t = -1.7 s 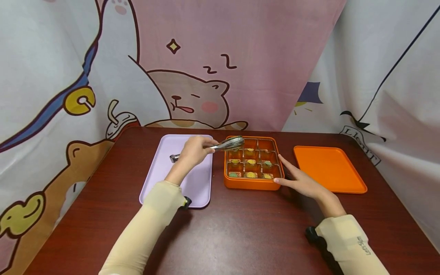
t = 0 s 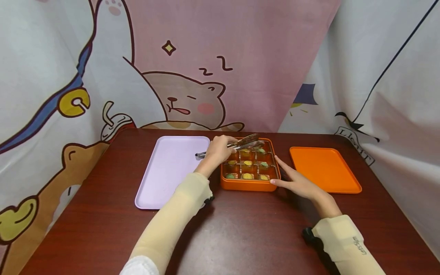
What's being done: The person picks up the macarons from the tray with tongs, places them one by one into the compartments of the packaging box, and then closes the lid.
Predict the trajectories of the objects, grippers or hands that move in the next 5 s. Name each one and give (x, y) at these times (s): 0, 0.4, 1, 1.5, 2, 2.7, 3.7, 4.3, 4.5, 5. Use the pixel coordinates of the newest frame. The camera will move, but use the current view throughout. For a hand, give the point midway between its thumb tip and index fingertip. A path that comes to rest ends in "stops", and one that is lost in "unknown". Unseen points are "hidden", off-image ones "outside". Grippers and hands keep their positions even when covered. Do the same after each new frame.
metal tongs: (229, 148) (213, 147) (166, 158) (151, 169) (151, 173) (146, 177) stops
orange square lid: (324, 170) (324, 170) (324, 170) (324, 170) (324, 170) (324, 170) (323, 171) (324, 172) (328, 170) (310, 156)
left hand: (242, 145) (224, 144) (173, 157) (158, 167) (158, 171) (213, 150) (316, 187) (316, 187) (317, 181) (298, 163)

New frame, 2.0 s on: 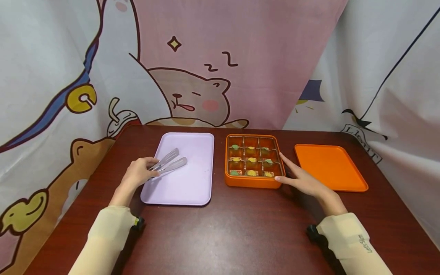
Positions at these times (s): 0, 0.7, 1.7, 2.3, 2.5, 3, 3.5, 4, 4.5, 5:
orange square lid: (331, 167) (331, 167) (328, 169) (330, 170) (334, 168) (315, 153) (286, 131) (262, 143) (255, 152) hidden
left hand: (163, 168) (218, 147) (322, 185) (322, 185) (323, 179) (304, 161) (260, 142) (234, 137) (234, 150) unknown
right hand: (284, 164) (299, 157) (359, 170) (372, 170) (375, 172) (353, 150) (320, 134) (299, 139) (286, 151) unknown

